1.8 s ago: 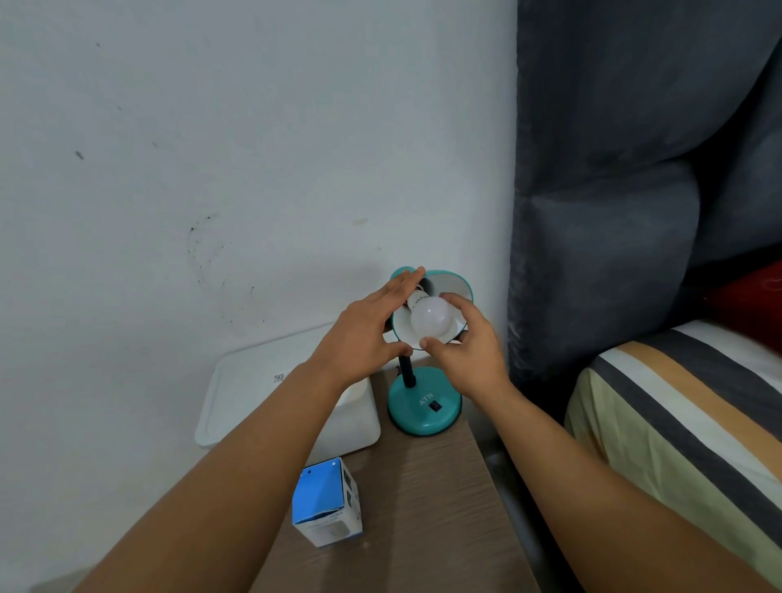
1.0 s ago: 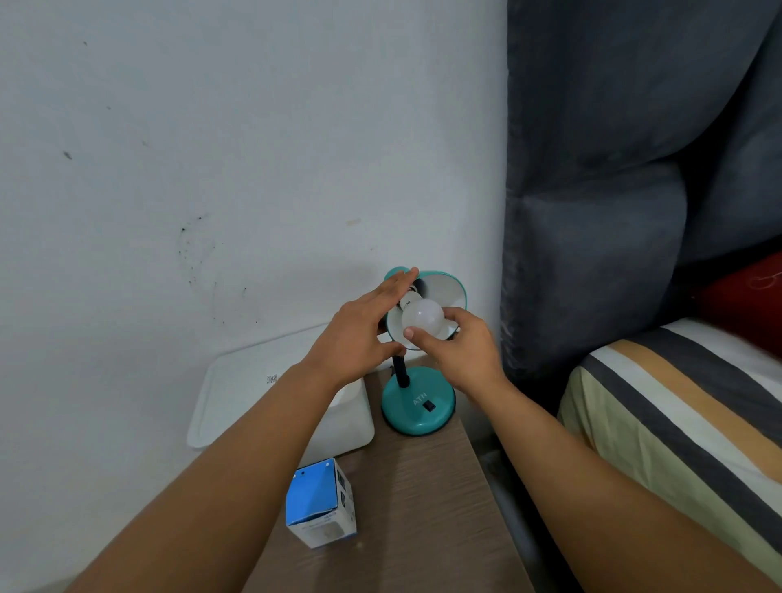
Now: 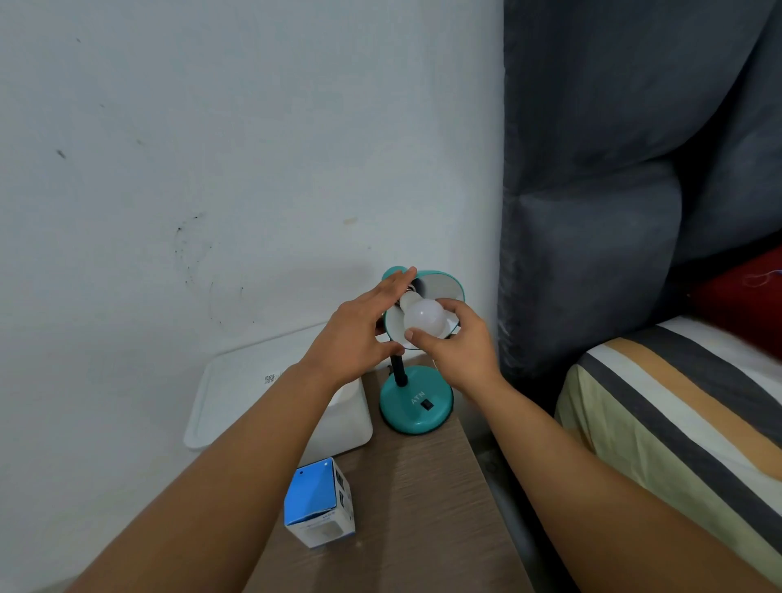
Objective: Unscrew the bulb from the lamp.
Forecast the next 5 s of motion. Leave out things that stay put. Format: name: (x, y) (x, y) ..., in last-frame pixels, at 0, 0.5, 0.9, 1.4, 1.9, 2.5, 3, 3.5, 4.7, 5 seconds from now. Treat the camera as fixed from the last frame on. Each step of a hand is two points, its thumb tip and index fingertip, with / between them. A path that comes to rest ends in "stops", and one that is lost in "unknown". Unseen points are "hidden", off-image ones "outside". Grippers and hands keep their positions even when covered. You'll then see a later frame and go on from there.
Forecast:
small white light bulb: (422, 314) (422, 317) (423, 314) (422, 317) (420, 309) (420, 316) (421, 316) (430, 320) (468, 453) (445, 465)
left hand: (405, 348)/(413, 267) (404, 348)/(412, 267) (404, 348)/(413, 267) (405, 347)/(415, 268) (405, 348)/(412, 267) (406, 347)/(414, 269) (408, 347)/(413, 269) (404, 348)/(414, 268) (419, 492)/(386, 429) (426, 515)/(397, 460)
right hand: (408, 328)/(433, 300) (407, 331)/(430, 299) (411, 336)/(436, 303) (407, 326)/(433, 306) (413, 335)/(433, 309) (417, 314)/(432, 311) (411, 341)/(440, 303) (420, 346)/(440, 301) (457, 493)/(477, 442) (434, 498)/(450, 456)

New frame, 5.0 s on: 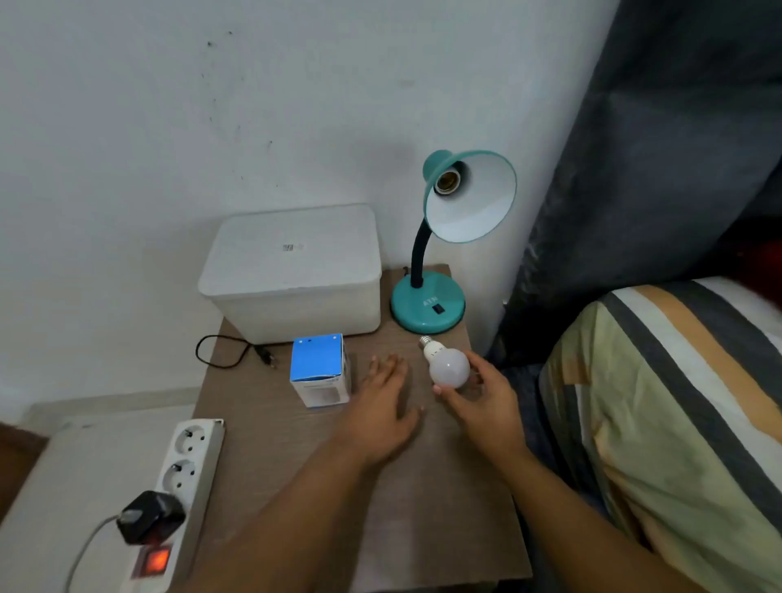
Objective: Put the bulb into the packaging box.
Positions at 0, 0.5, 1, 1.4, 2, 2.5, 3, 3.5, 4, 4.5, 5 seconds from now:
small white light bulb: (446, 364) (426, 352) (401, 368) stops
left hand: (421, 401)/(402, 350) (420, 404)/(398, 361) (413, 415)/(398, 370) (337, 449)/(323, 407) (327, 394)/(303, 351) (323, 388)/(291, 342) (325, 389)/(301, 345) (322, 390)/(292, 335) (321, 384)/(272, 320) (321, 387)/(274, 318) (320, 390)/(278, 315)
right hand: (434, 388)/(456, 356) (421, 382)/(449, 346) (428, 388)/(458, 346) (404, 399)/(414, 358) (326, 370)/(329, 332) (327, 373)/(331, 331) (319, 369)/(328, 330) (320, 344)/(328, 326) (317, 313)/(332, 324) (325, 337)/(343, 307) (310, 373)/(328, 344)

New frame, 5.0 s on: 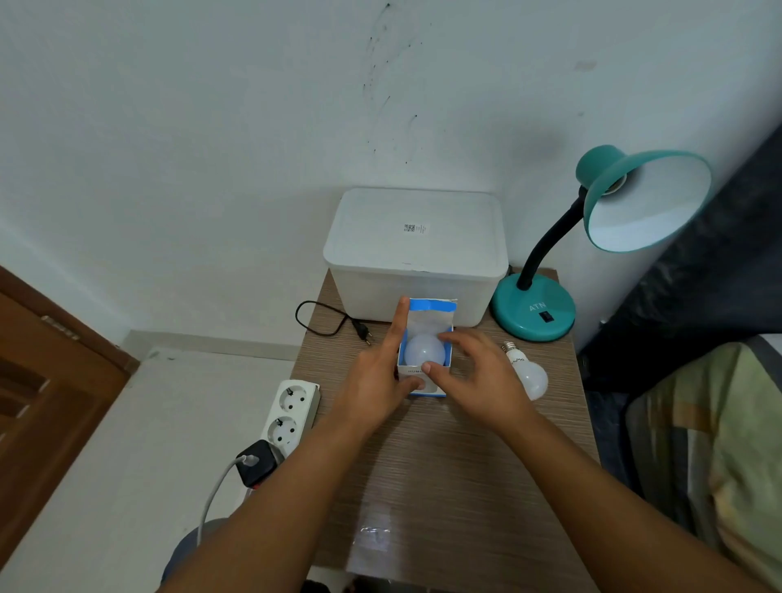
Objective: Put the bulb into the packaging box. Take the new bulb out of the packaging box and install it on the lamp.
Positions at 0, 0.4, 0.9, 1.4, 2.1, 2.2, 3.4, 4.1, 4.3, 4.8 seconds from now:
larger white light bulb: (424, 351) (425, 349) (423, 347) (465, 346) (513, 377) (515, 379) (525, 390) (637, 353) (697, 304) (651, 219)
blue and white bulb packaging box: (425, 357) (425, 358) (426, 358) (427, 359) (449, 362) (449, 362) (436, 352) stops
left hand: (421, 378)/(401, 297) (421, 380)/(400, 297) (425, 381)/(400, 295) (424, 382)/(404, 298) (426, 398)/(416, 334) (437, 398)/(416, 333) (414, 376)/(427, 348) (516, 342)/(513, 288) (568, 302)/(573, 221) (605, 254)/(655, 132)
right hand: (425, 361)/(438, 334) (415, 353)/(431, 340) (412, 354)/(428, 341) (466, 354)/(476, 330) (523, 388)/(525, 364) (523, 389)/(526, 365) (534, 398)/(544, 366) (642, 368)/(671, 329) (657, 340)/(717, 280) (623, 252)/(668, 194)

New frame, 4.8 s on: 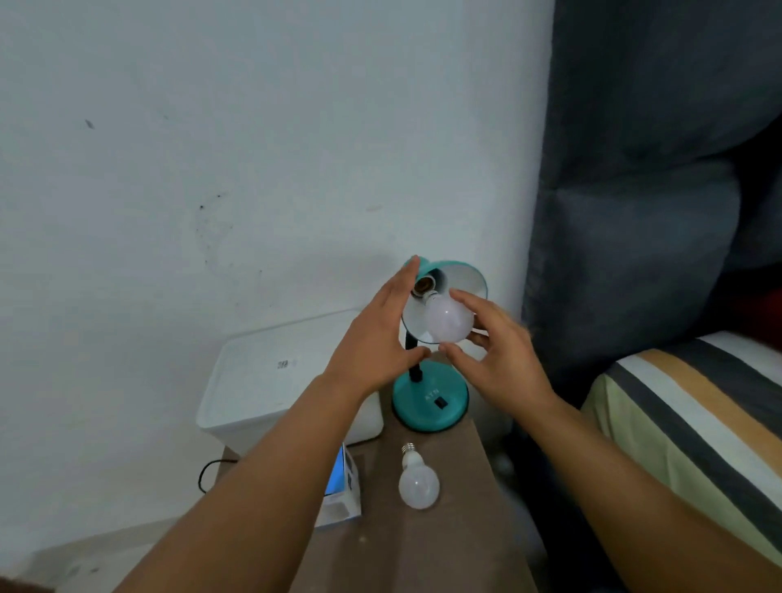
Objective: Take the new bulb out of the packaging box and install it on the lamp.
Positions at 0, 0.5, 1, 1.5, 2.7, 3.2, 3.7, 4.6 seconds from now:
larger white light bulb: (446, 315) (439, 307) (438, 302) (438, 305) (439, 308) (440, 309) (447, 298) (442, 310)
right hand: (440, 346)/(452, 293) (434, 337)/(443, 286) (435, 330)/(442, 282) (429, 331)/(444, 281) (426, 333)/(463, 283) (430, 328)/(458, 292) (438, 308)/(465, 286) (429, 329)/(463, 283)

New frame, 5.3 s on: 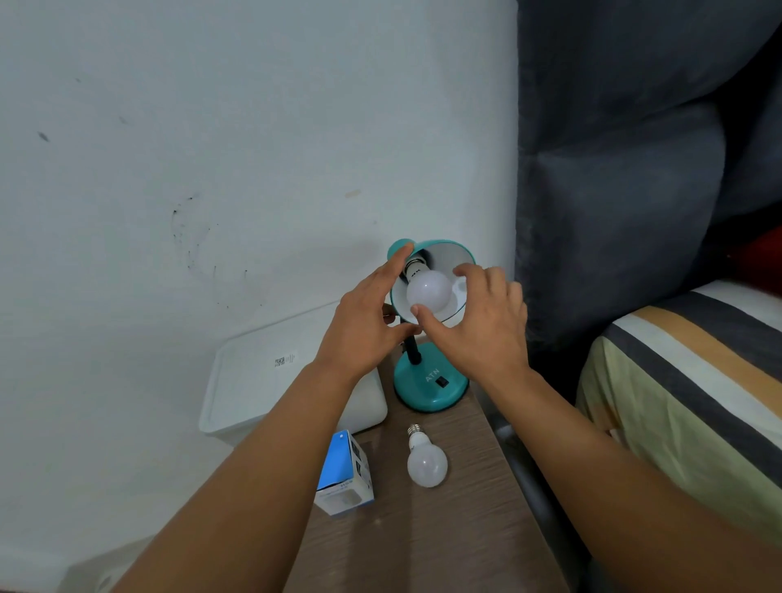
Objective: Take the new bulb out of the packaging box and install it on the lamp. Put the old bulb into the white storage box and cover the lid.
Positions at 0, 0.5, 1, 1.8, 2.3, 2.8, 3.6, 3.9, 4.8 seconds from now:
white storage box lid: (285, 362) (285, 362) (285, 362) (285, 362) (285, 362) (285, 362) (287, 362) (288, 359) (315, 485)
left hand: (423, 323)/(408, 244) (422, 319)/(407, 244) (423, 318)/(406, 245) (415, 334)/(388, 240) (313, 393)/(281, 333) (203, 482)/(167, 431) (245, 417)/(199, 391) (242, 416)/(205, 389) outside/(176, 551)
right hand: (420, 305)/(456, 270) (416, 314)/(446, 266) (415, 302)/(446, 264) (422, 303)/(452, 260) (392, 367)/(410, 313) (312, 448)/(330, 381) (303, 404)/(352, 325) (308, 399)/(358, 323) (370, 580)/(405, 436)

